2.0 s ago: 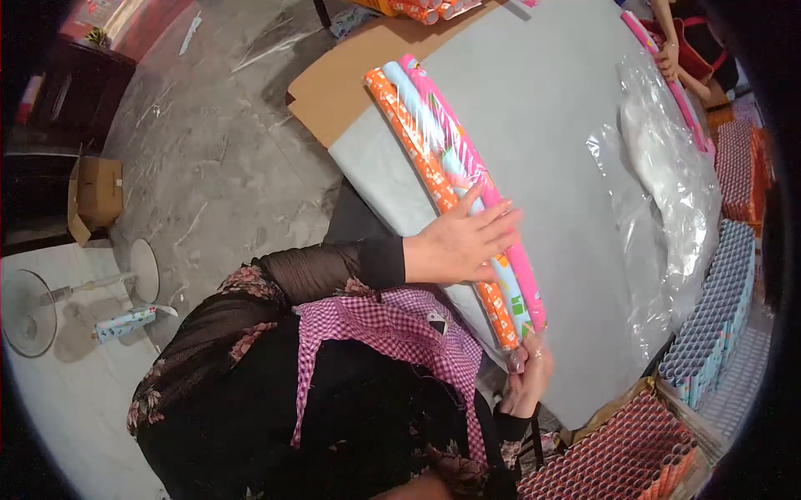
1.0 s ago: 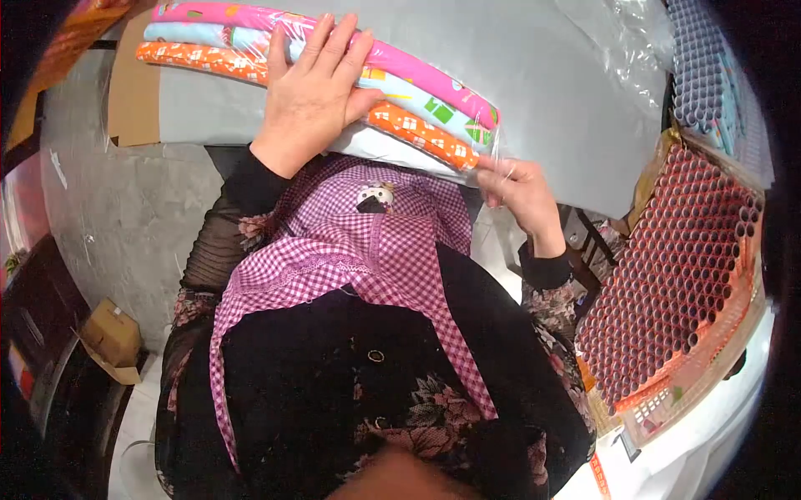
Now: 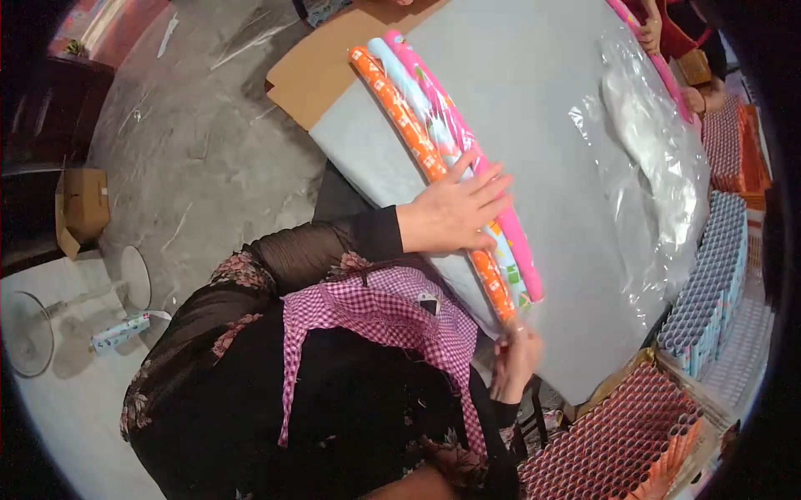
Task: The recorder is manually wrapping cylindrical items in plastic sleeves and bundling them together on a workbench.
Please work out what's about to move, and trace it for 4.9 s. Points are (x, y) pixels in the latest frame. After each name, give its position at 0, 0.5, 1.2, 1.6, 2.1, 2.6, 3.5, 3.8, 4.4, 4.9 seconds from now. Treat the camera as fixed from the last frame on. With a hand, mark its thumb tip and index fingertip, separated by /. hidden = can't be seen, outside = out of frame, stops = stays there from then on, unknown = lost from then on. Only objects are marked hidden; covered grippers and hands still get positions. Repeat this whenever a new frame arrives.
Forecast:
bundle of three wrapping paper rolls in a clear sleeve: (461, 165) (459, 182) (465, 187) (463, 188) (460, 183) (450, 169) (461, 177) (458, 167) (461, 158) (473, 158)
left hand: (490, 244)/(507, 198) (482, 226)/(502, 185) (479, 227)/(502, 183) (475, 227)/(500, 185) (477, 233)/(501, 188) (481, 241)/(501, 193) (482, 237)/(506, 189) (490, 245)/(513, 190) (502, 239)/(524, 188) (410, 122)/(445, 61)
right hand: (517, 315)/(510, 324) (499, 313)/(494, 313) (503, 314)/(496, 319) (502, 308)/(494, 315) (504, 307)/(501, 318) (542, 328)/(535, 325) (528, 301)/(524, 300) (530, 296)/(523, 298) (530, 308)/(570, 289) (554, 308)/(574, 275)

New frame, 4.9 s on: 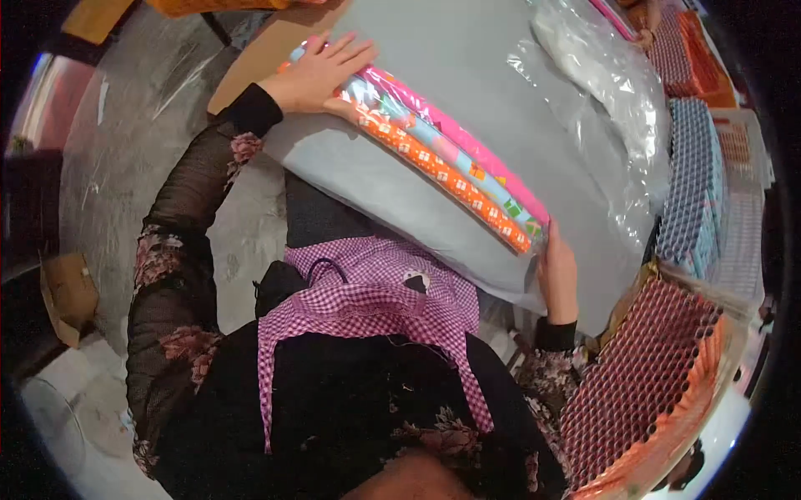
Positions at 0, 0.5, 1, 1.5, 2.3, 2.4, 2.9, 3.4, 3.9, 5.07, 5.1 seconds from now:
bundle of three wrapping paper rolls in a clear sleeve: (423, 132) (427, 136) (418, 132) (426, 129) (446, 156) (442, 159) (442, 152) (442, 149) (435, 138) (391, 54) (392, 53)
left hand: (354, 116)/(371, 49) (339, 135)/(361, 58) (336, 129)/(359, 57) (335, 130)/(363, 54) (374, 28)/(375, 23) (367, 25)/(360, 28) (357, 4)/(365, 18) outside/(373, 5) (340, 87)/(352, 51) (335, 125)/(324, 66) (337, 124)/(327, 65)
right hand: (543, 252)/(552, 215) (555, 249)/(557, 245) (552, 254)/(580, 221) (542, 228)/(556, 199) (525, 308)/(522, 309) (523, 311)/(518, 309) (528, 312)/(522, 313) (521, 299)/(517, 302) (547, 221)/(550, 205) (472, 0)/outside outside

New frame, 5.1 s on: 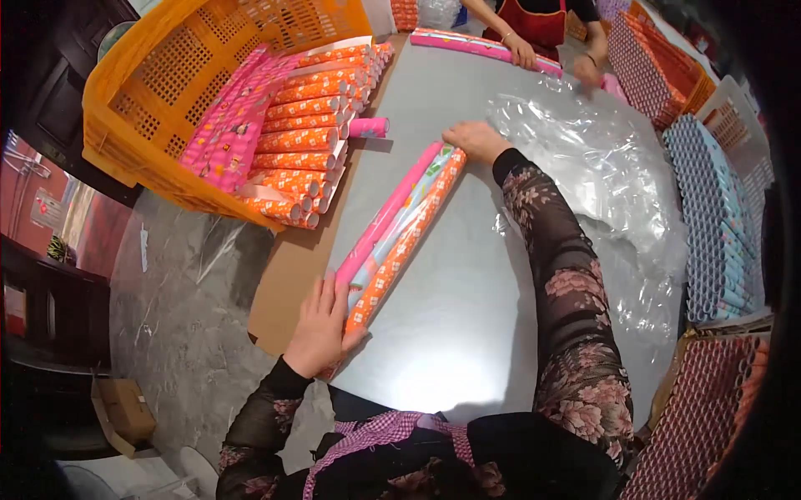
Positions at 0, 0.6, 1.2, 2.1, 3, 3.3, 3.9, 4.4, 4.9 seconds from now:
bundle of three wrapping paper rolls in a clear sleeve: (396, 235) (397, 220) (421, 165) (429, 145) (422, 160) stops
clear plastic sleeve: hidden hidden hidden (583, 267) (559, 284) (524, 320) (473, 327) (436, 307) (415, 307)
left hand: (361, 332)/(338, 281) (376, 315)/(351, 269) (421, 227)/(392, 194) (466, 210)/(462, 187) (406, 359)/(414, 347) (454, 363)/(468, 344) (414, 364)/(410, 339) (361, 338)/(349, 315) (353, 346)/(339, 328)
right hand: (452, 146)/(449, 143) (476, 118)/(455, 97) (502, 312)/(492, 292) (495, 372)/(495, 353) (531, 335)/(541, 314) (487, 387)/(494, 368) (539, 357)/(545, 340) (530, 303)/(528, 282) (380, 130)/(375, 115)

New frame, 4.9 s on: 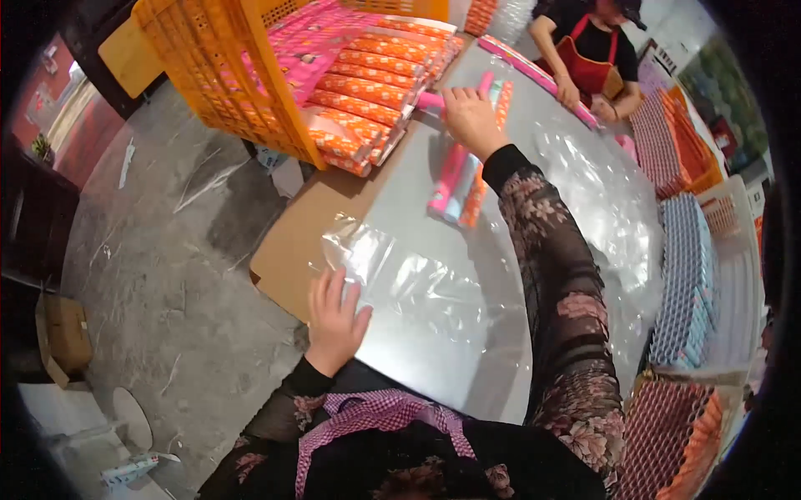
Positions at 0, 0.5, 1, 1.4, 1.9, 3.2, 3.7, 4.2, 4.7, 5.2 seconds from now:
clear plastic sleeve: (425, 285) (412, 291) (436, 287) (463, 274) stops
pink wrapping paper roll: (431, 101) (427, 100) (486, 127) (537, 223) (478, 308) (454, 319) (443, 318) (482, 341) (491, 375) (520, 341)
left hand: (363, 309)/(355, 286) (367, 313)/(355, 286) (364, 304)/(355, 281) (424, 309)/(428, 278) (496, 328)/(492, 326) (459, 320)/(466, 317) (449, 326)/(452, 316) (451, 341)/(457, 322) (411, 350)/(425, 330) (440, 305)/(452, 289)
right hand: (443, 111)/(444, 96) (442, 103)/(442, 104) (553, 172)/(560, 166) (586, 327)/(592, 319) (533, 404)/(533, 397) (517, 401)/(516, 390) (516, 388)/(521, 367) (508, 372)/(518, 358) (510, 397)/(519, 381) (525, 358)/(538, 345)

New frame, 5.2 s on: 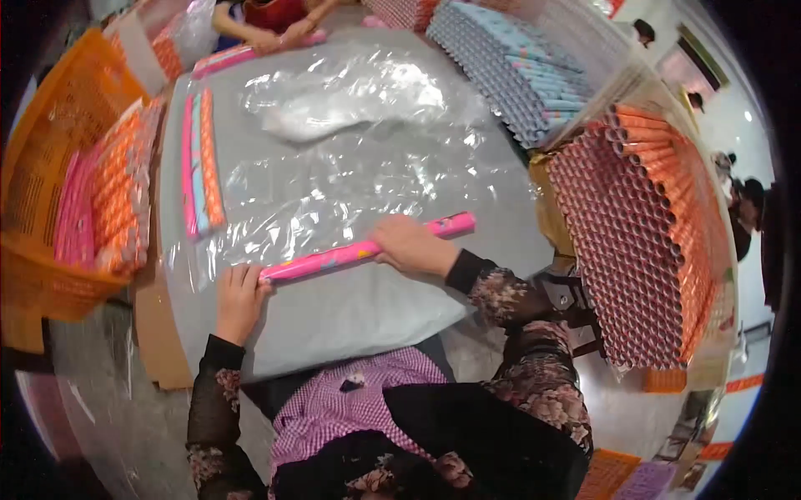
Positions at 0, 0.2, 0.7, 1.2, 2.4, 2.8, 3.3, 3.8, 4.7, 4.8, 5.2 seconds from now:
pink wrapping paper roll: (357, 251) (358, 231) (370, 249) (381, 265) (383, 280) (385, 272) (371, 267) (340, 262) (363, 255) stops
light blue wrapping paper roll: hidden hidden hidden hidden (542, 73) (553, 78) (533, 79) (447, 195) (365, 286) stops
left hand: (266, 287)/(260, 269) (267, 277)/(260, 258) (274, 295)/(271, 276) (275, 307)/(272, 289) (268, 318)/(262, 301) (271, 313)/(265, 292) (269, 308)/(265, 289) (268, 299)/(266, 280) (287, 288)/(284, 263) (293, 289)/(288, 263) (310, 319)/(290, 266)
right hand: (380, 258)/(379, 238) (375, 241)/(375, 221) (391, 253)/(384, 230) (521, 62)/(523, 60) (541, 81)/(529, 74) (549, 89)/(537, 81) (533, 94)/(521, 77) (409, 247)/(380, 238) (306, 320)/(286, 307) (313, 314)/(295, 301) (304, 307)/(293, 296)

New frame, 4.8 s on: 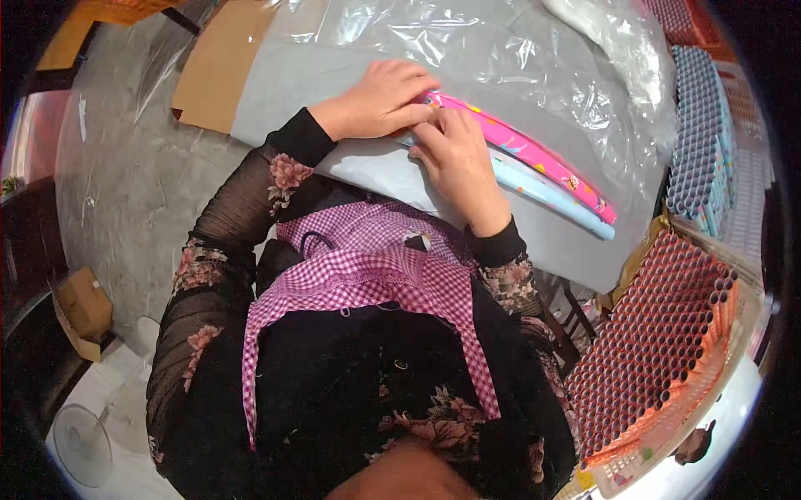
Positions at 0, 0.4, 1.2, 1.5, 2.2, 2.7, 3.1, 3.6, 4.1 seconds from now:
light blue wrapping paper roll: (511, 176) (514, 176) (506, 161) (512, 166) (506, 183) (497, 183) (492, 178) (504, 179) (505, 171)
left hand: (425, 112)/(437, 85) (417, 153)/(438, 89) (410, 141)/(434, 92) (408, 137)/(432, 89) (395, 130)/(424, 86) (393, 132)/(424, 87) (402, 136)/(429, 88) (406, 136)/(434, 92) (406, 143)/(436, 92)
right hand: (423, 151)/(420, 125) (420, 137)/(424, 120) (493, 172)/(504, 152) (494, 177)/(508, 153) (532, 203)/(537, 185) (553, 208)/(554, 204) (543, 226)/(547, 211) (545, 224)/(556, 205) (550, 213)/(559, 193)

